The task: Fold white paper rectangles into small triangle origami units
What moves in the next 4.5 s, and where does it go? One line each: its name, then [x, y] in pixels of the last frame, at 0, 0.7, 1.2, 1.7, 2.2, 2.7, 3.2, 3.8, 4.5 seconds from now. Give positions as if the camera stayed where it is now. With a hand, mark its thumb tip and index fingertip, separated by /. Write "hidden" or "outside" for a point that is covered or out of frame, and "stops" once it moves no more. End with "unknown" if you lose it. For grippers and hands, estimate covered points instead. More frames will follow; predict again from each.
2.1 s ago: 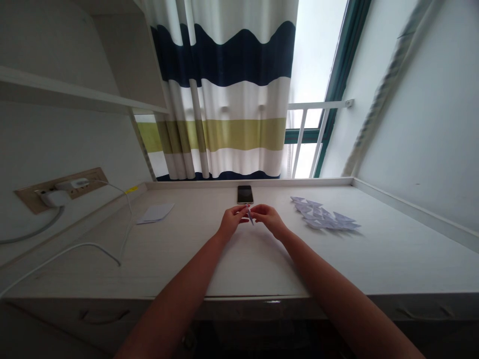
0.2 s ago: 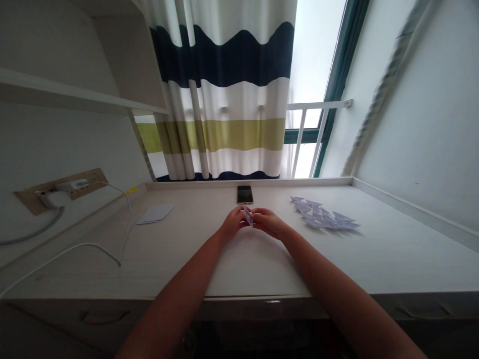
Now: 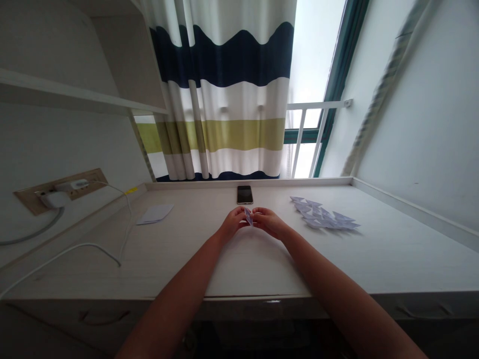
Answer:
small folded white paper triangle: [249, 216] [249, 214] [249, 214] [250, 213] [258, 196] [319, 194] [335, 207] hidden hidden
left hand: [249, 215]/[251, 214] [247, 214]/[250, 211] [247, 214]/[250, 210] [248, 212]/[251, 208] [255, 192]/[256, 195] [315, 191]/[314, 194] [331, 202]/[327, 203] [300, 188]/[300, 190] [170, 214]/[167, 211]
right hand: [250, 215]/[253, 214] [251, 213]/[255, 214] [252, 213]/[254, 213] [254, 210]/[253, 211] [262, 198]/[262, 196] [327, 194]/[323, 193] [341, 207]/[338, 207] [305, 189]/[301, 189] [198, 215]/[191, 214]

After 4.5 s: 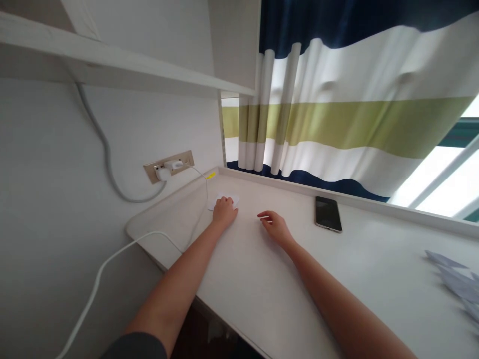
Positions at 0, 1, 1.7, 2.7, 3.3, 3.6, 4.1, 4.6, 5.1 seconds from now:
white paper rectangle: [225, 202] [254, 191] [361, 243] [342, 241] [345, 247] [344, 248] [343, 246] [340, 243] [337, 238]
left hand: [236, 209]/[233, 204] [247, 191]/[246, 191] [367, 240]/[371, 238] [354, 258]/[344, 250] [359, 263]/[351, 258] [357, 261]/[349, 257] [355, 259]/[349, 255] [351, 255]/[346, 254] [347, 250]/[340, 248]
right hand: [265, 222]/[258, 218] [268, 206]/[268, 203] [400, 249]/[386, 243] [354, 259]/[358, 256] [360, 261]/[361, 259] [362, 264]/[362, 261] [363, 264]/[363, 262] [365, 262]/[365, 262] [358, 264]/[363, 266]

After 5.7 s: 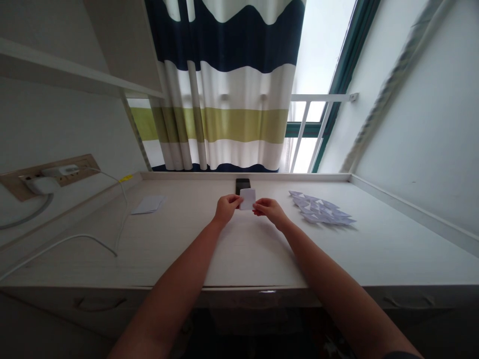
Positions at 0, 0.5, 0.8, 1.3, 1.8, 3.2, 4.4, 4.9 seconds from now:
white paper rectangle: [248, 199] [251, 204] [251, 205] [250, 204] [251, 201] [249, 209] stops
left hand: [244, 199]/[243, 201] [248, 203]/[246, 205] [249, 204]/[247, 206] [248, 202]/[246, 205] [247, 200]/[247, 197] [251, 205]/[250, 208] stops
right hand: [251, 205]/[254, 206] [257, 199]/[258, 200] [258, 198]/[259, 198] [253, 203]/[254, 202] stops

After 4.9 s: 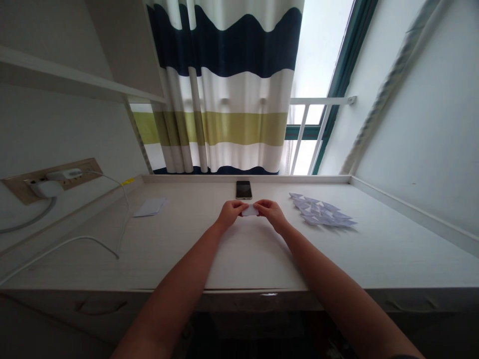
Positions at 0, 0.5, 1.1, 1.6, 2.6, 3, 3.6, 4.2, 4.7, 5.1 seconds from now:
right hand: [253, 205]/[254, 207] [255, 204]/[258, 208] [251, 208]/[252, 209] [254, 203]/[253, 202] [254, 202]/[254, 203] [253, 205]/[252, 205] [252, 207]/[254, 208] [252, 208]/[252, 207] [252, 210]/[246, 210] [250, 211]/[245, 212]

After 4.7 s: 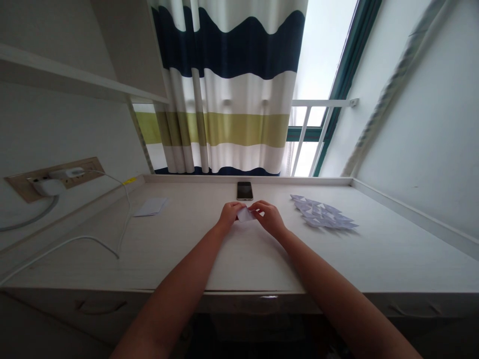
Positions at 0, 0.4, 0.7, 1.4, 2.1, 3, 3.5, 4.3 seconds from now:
white paper rectangle: [245, 213] [244, 214] [244, 213] [246, 210] [249, 211] [249, 209] [253, 213] [255, 214]
left hand: [246, 204]/[246, 207] [246, 204]/[246, 208] [246, 204]/[246, 206] [252, 211]/[247, 199] [253, 212]/[251, 201] [250, 208]/[246, 199] [253, 207]/[249, 206] [256, 208]/[251, 210]
right hand: [254, 211]/[247, 211] [251, 212]/[246, 213] [251, 212]/[246, 213] [251, 210]/[249, 209] [254, 208]/[253, 210] [254, 207]/[254, 212] stops

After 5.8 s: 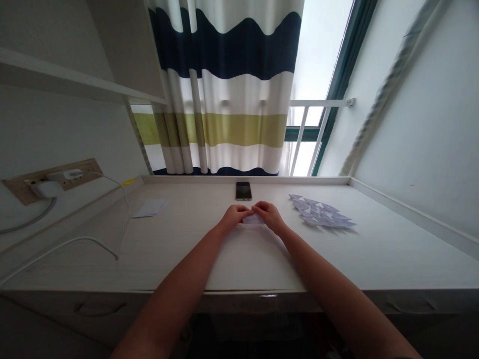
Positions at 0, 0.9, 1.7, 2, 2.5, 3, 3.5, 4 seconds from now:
left hand: [255, 212]/[252, 215] [256, 210]/[254, 216] [255, 209]/[249, 219] [253, 210]/[249, 215] [247, 207]/[244, 210] [253, 210]/[250, 213] [253, 210]/[251, 212] [252, 207]/[251, 208]

